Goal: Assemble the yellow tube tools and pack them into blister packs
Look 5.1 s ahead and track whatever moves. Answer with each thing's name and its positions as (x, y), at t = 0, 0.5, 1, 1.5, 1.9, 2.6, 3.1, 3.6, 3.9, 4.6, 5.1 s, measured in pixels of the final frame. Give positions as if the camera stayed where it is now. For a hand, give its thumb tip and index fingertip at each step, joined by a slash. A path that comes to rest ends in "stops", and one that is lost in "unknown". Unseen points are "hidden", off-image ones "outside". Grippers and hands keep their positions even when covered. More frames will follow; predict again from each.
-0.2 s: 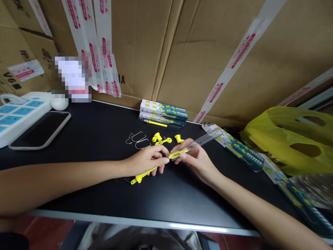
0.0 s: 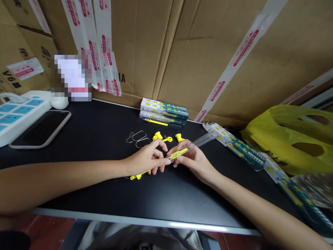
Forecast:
yellow plunger rod with spring: (168, 159) (168, 165) (169, 163) (197, 142) (198, 142) (196, 142) (197, 141) (200, 143) (200, 143) (197, 143) (200, 147)
clear plastic tube: (194, 145) (203, 163) (202, 156) (228, 128) (230, 127) (227, 125) (224, 128) (198, 143) (199, 144) (196, 144) (198, 148)
left hand: (172, 161)/(166, 153) (174, 168)/(164, 152) (174, 165)/(167, 148) (171, 153)/(169, 153) (172, 160)/(167, 158) (171, 160)/(167, 161) (171, 159)/(168, 161) (173, 161)/(169, 163) (171, 160)/(169, 164) (172, 164)/(168, 167) (169, 164)/(166, 167)
right hand: (177, 158)/(179, 150) (170, 170)/(169, 163) (174, 165)/(173, 158) (202, 139)/(201, 134) (204, 138)/(203, 133) (202, 134)/(202, 133) (196, 140)/(197, 137) (175, 157)/(175, 151) (177, 155)/(175, 152) (176, 155)/(175, 154) (175, 158)/(179, 158)

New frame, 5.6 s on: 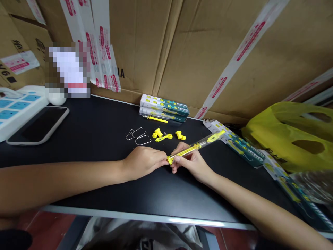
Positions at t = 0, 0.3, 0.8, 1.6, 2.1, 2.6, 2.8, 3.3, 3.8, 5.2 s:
yellow plunger rod with spring: (197, 146) (195, 141) (196, 144) (175, 115) (183, 133) (185, 137) (184, 137) (185, 137) (184, 137) (183, 131)
clear plastic tube: (196, 147) (193, 143) (194, 145) (174, 116) (181, 133) (185, 137) (184, 137) (184, 137) (184, 137) (182, 132)
left hand: (167, 163)/(163, 166) (170, 160)/(167, 163) (170, 156)/(166, 156) (159, 134)/(158, 137) (160, 141)/(159, 141) (161, 143)/(159, 142) (161, 144)/(159, 142) (161, 144)/(160, 143) (160, 143)/(160, 143) (160, 140)/(159, 141)
right hand: (173, 158)/(175, 157) (174, 154)/(175, 155) (171, 158)/(171, 154) (162, 138)/(164, 138) (205, 131)/(207, 128) (214, 130)/(215, 130) (214, 131)/(215, 130) (211, 132)/(211, 132) (210, 133)/(209, 132) (194, 128)/(194, 126)

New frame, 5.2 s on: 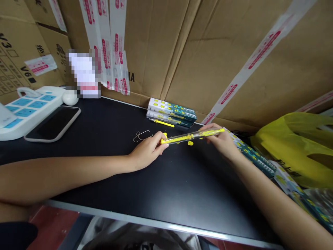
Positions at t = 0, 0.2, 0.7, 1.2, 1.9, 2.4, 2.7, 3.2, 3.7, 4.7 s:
yellow plunger rod with spring: (191, 137) (192, 139) (194, 141) (194, 142) (193, 142) (193, 143) (194, 145) (193, 145) (193, 145) (190, 144)
clear plastic tube: (190, 137) (192, 139) (194, 141) (194, 142) (194, 142) (194, 143) (194, 145) (193, 145) (192, 145) (190, 144)
yellow tube end cap: hidden (226, 135) (233, 136) (230, 137) (227, 138) (224, 142) (225, 146) (221, 145) (218, 145) (216, 143)
right hand: (201, 134)/(202, 131) (228, 133)/(232, 133) (236, 135)/(238, 131) (232, 137)/(234, 132) (226, 140)/(229, 134) (225, 139)/(224, 137) (226, 137)/(222, 140) (222, 140)/(219, 141) (220, 141)/(219, 138) (220, 139)/(216, 139)

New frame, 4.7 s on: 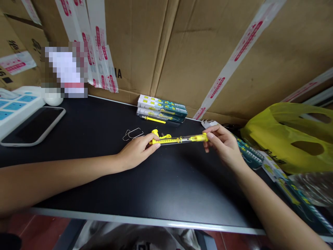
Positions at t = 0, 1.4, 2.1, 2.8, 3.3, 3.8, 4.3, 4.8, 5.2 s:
left hand: (159, 145)/(159, 143) (157, 140)/(159, 141) stops
right hand: (208, 133)/(205, 134) (211, 136)/(208, 133) (208, 141)/(210, 136) (211, 135)/(208, 142) (209, 137)/(208, 145) (209, 138)/(207, 142) (209, 138)/(208, 141) (209, 138)/(208, 140) (210, 137)/(209, 144)

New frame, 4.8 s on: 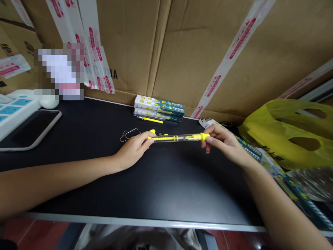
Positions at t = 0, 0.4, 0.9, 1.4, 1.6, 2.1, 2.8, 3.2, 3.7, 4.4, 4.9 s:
right hand: (205, 137)/(205, 139) (207, 136)/(206, 143) (207, 135)/(204, 143) (205, 134)/(210, 149) (207, 133)/(211, 149) (209, 135)/(207, 137) (208, 139)/(209, 135) (213, 136)/(215, 133) (209, 139)/(210, 137) (210, 141)/(211, 138) (213, 133)/(209, 144)

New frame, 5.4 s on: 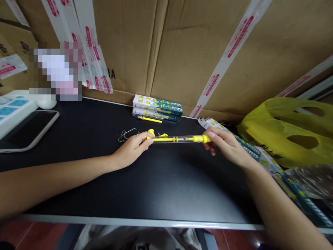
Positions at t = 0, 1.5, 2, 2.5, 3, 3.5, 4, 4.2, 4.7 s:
clear plastic tube: (176, 140) (177, 140) (177, 140) (176, 140) (177, 146) (175, 139) stops
yellow tube end cap: (201, 139) (201, 140) (201, 140) (199, 140) (199, 151) (198, 140) stops
small yellow knob: (208, 139) (208, 140) (207, 140) (205, 140) (204, 152) (203, 140) stops
left hand: (153, 140)/(155, 141) (153, 140)/(156, 141) (153, 140)/(155, 143) (153, 138)/(152, 148) (154, 140)/(154, 148) (152, 136)/(154, 140) (152, 134)/(151, 144) stops
right hand: (207, 134)/(207, 143) (206, 136)/(206, 144) (207, 134)/(204, 145) (202, 139)/(199, 132) (203, 135)/(195, 134) (201, 139)/(197, 146) (197, 146)/(196, 138) stops

